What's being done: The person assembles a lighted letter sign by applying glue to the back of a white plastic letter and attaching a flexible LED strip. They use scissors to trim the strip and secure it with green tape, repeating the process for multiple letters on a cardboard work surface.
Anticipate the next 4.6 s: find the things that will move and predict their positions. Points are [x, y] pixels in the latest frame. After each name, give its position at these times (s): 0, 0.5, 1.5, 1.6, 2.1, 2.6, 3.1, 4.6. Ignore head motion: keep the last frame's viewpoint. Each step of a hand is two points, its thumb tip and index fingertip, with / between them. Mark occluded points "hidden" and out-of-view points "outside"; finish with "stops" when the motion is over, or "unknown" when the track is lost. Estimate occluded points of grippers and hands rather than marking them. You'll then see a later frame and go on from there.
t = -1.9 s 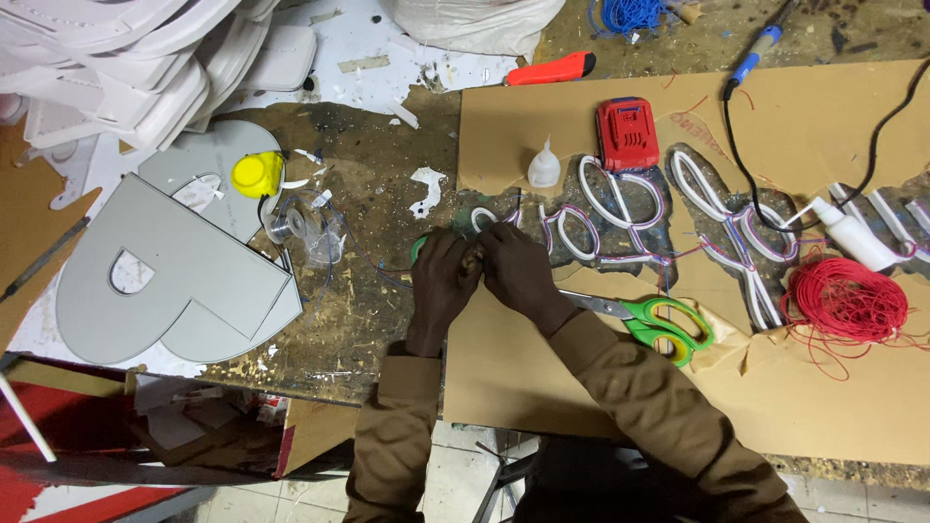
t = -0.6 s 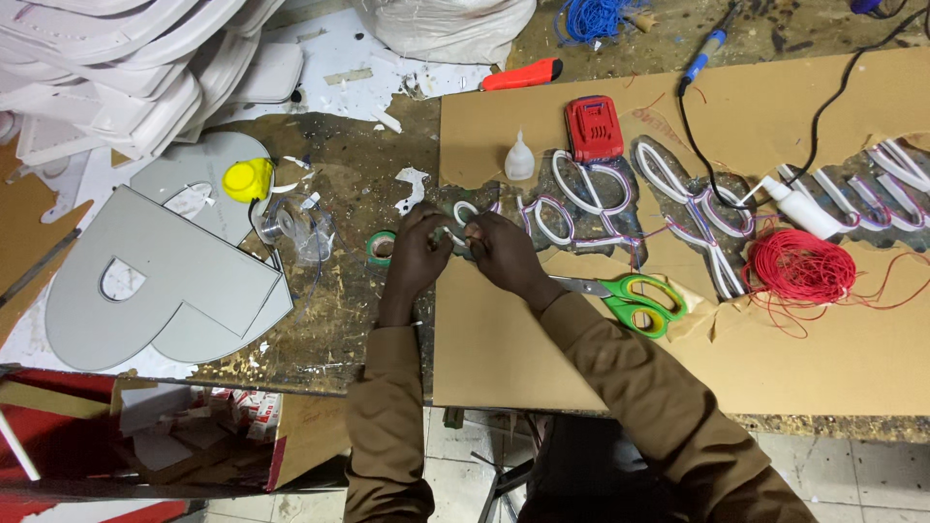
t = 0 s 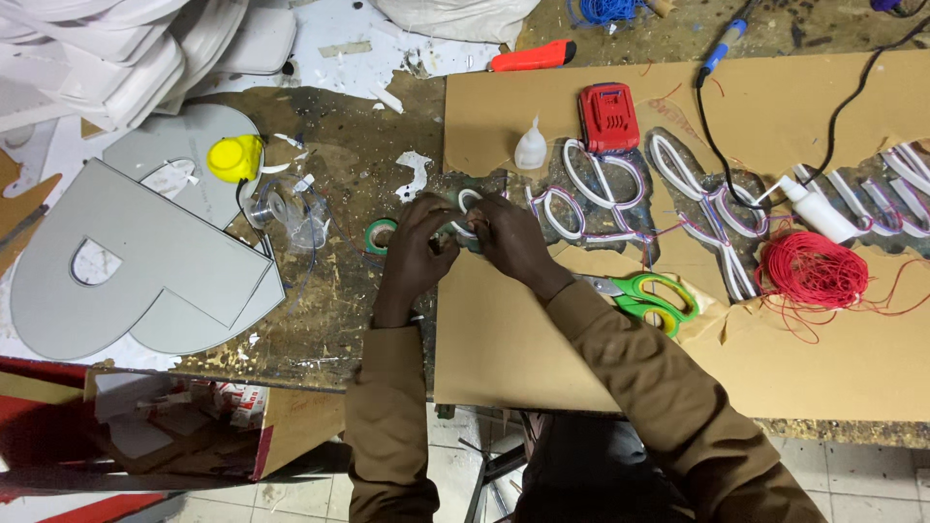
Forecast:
left hand: [452, 238]/[465, 214] [455, 225]/[458, 225] [453, 221]/[454, 223] [453, 218]/[458, 219] [458, 219]/[458, 217] [456, 220]/[452, 221] [458, 215]/[459, 215] [439, 222]/[443, 205]

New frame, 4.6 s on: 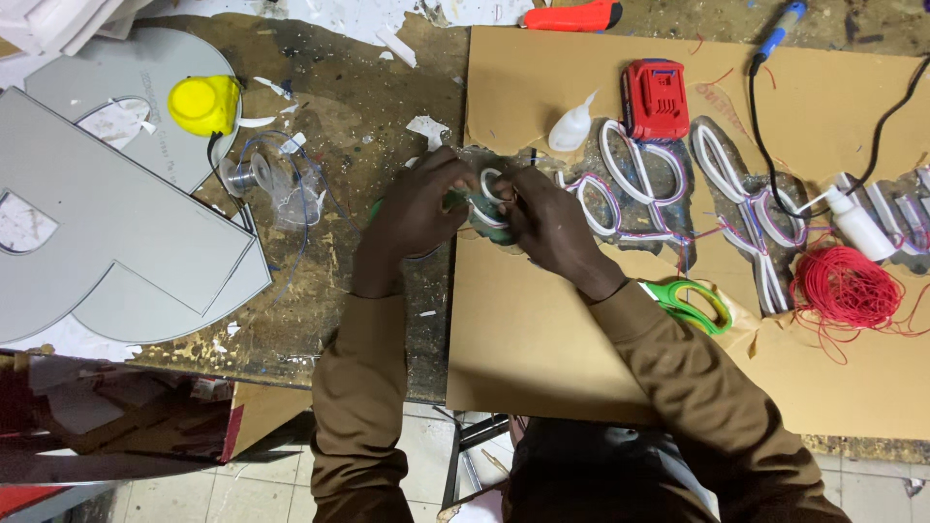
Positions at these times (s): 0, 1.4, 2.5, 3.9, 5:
left hand: [464, 208]/[472, 189] [487, 202]/[489, 194] stops
right hand: [501, 205]/[503, 191] [497, 215]/[503, 217] [502, 204]/[494, 187] [500, 207]/[489, 191] [488, 201]/[501, 195]

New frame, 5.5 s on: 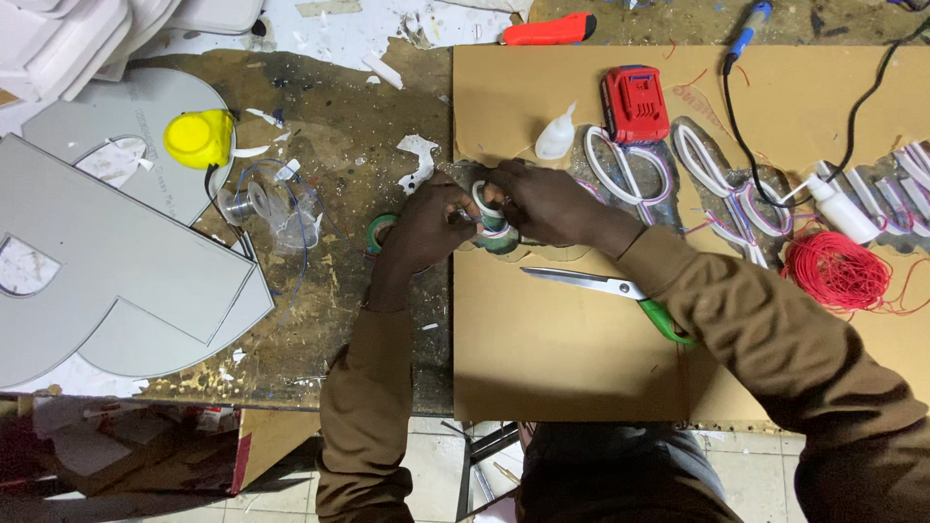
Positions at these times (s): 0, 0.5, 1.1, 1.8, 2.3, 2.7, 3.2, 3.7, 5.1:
left hand: [473, 228]/[473, 218] [474, 225]/[474, 218] [473, 222]/[473, 216] [478, 228]/[478, 220] [480, 220]/[482, 215] [478, 221]/[483, 218] [476, 223]/[473, 215] [480, 225]/[474, 217] [472, 225]/[466, 200]
right hand: [509, 214]/[494, 191] [497, 216]/[478, 201] [491, 215]/[479, 205] [490, 219]/[496, 210] [495, 222]/[498, 212] [495, 221]/[487, 204] [485, 218]/[485, 223] [482, 220]/[489, 220] [481, 218]/[484, 212]

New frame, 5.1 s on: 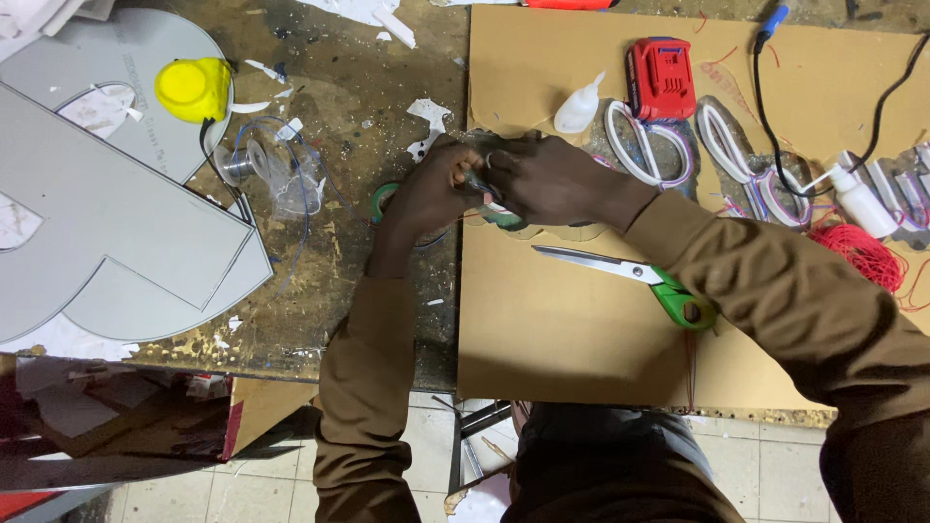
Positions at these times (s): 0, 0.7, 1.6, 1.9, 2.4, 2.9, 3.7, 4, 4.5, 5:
left hand: [484, 198]/[480, 171] [488, 196]/[479, 163] [474, 192]/[480, 165] [471, 193]/[479, 167] [469, 192]/[479, 167] [462, 195]/[471, 166] [471, 192]/[479, 183] [475, 187]/[484, 182] [473, 183]/[474, 184] [463, 196]/[474, 175]
right hand: [495, 191]/[498, 185] [517, 192]/[494, 189] [519, 191]/[495, 182] [511, 185]/[500, 179] [493, 174]/[506, 175] [507, 189]/[494, 182] [496, 189]/[495, 168] [505, 182]/[502, 169] [500, 191]/[501, 178] [511, 205]/[515, 193]

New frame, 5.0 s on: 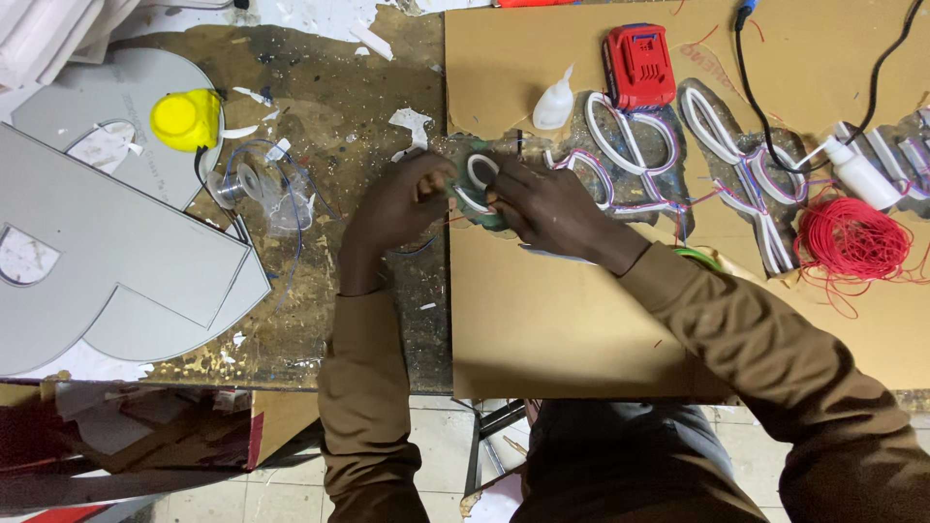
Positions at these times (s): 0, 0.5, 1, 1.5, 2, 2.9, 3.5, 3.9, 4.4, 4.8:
left hand: [446, 200]/[455, 178] [461, 192]/[466, 189] [451, 223]/[453, 216] [454, 199]/[458, 196] [457, 198]/[464, 175] [453, 203]/[457, 180] [445, 198]/[455, 193] [449, 190]/[460, 185] stops
right hand: [492, 206]/[495, 193] [495, 211]/[499, 204] [515, 220]/[500, 209] [507, 212]/[497, 207] [507, 213]/[496, 200] [477, 196]/[479, 180] [494, 210]/[481, 206] [502, 221]/[483, 210] [497, 201]/[479, 176] [483, 204]/[474, 198]

